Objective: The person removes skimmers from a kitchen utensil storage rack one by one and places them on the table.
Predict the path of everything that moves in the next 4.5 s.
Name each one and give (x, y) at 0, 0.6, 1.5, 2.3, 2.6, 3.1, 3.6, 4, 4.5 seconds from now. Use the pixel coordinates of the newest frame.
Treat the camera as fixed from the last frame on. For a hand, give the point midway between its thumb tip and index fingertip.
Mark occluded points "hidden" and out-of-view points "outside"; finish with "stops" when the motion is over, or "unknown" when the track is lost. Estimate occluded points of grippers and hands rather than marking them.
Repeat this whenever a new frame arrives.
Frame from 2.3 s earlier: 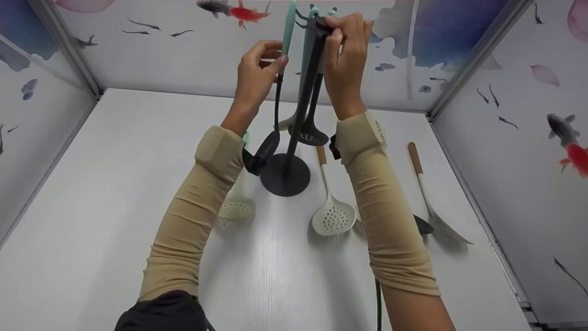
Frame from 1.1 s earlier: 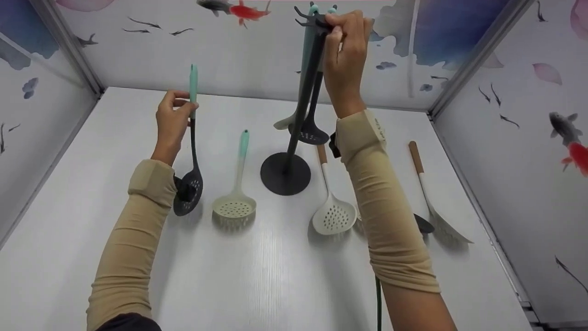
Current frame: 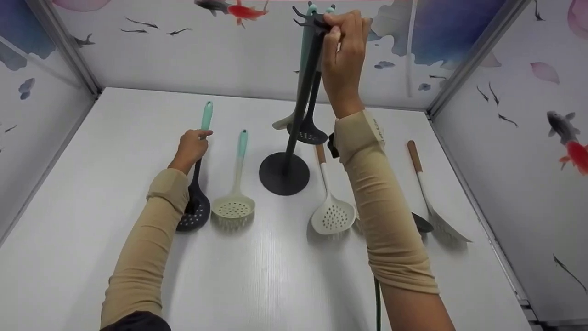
black skimmer with teal handle: (198, 169) (202, 174) (204, 174) (214, 138) stops
cream skimmer with teal handle: (300, 78) (300, 78) (300, 78) (300, 78) (300, 78) (280, 96) (273, 110) (271, 106) (275, 100)
left hand: (213, 138) (217, 157) (220, 163) (291, 88) (293, 77) (289, 88) (285, 95) (283, 91) (286, 85)
right hand: (333, 28) (333, 28) (332, 27) (320, 27) (318, 28) (330, 27) stops

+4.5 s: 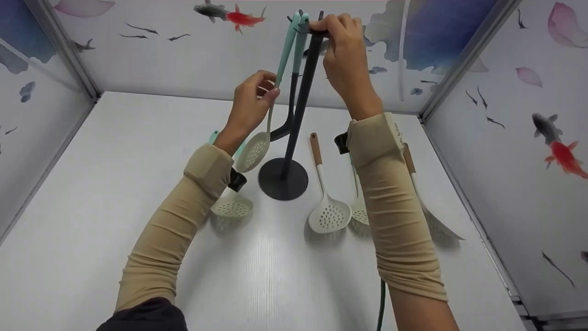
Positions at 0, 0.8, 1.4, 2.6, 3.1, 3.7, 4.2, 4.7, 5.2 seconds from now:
cream skimmer with teal handle: (273, 99) (237, 96) (177, 118) (156, 161) (164, 172) stops
black skimmer with teal handle: (294, 85) (294, 85) (294, 85) (294, 85) (294, 85) (294, 85) (294, 85) (279, 97) (279, 102)
left hand: (284, 87) (244, 83) (185, 101) (167, 152) (172, 171) (201, 141) (270, 101) (290, 86) (287, 90)
right hand: (324, 32) (322, 32) (317, 34) (318, 35) (317, 36) (318, 36) (314, 38) (321, 39) (324, 38)

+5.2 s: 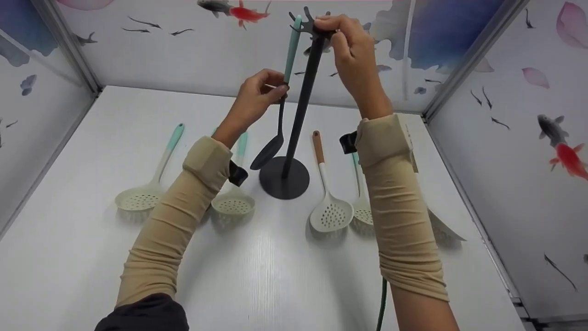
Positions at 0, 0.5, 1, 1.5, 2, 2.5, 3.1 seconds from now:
black skimmer with teal handle: (283, 97) (282, 92) (277, 89) (253, 90) (187, 104) (122, 109) (100, 140)
left hand: (291, 86) (291, 81) (287, 76) (258, 73) (195, 85) (129, 90) (104, 116)

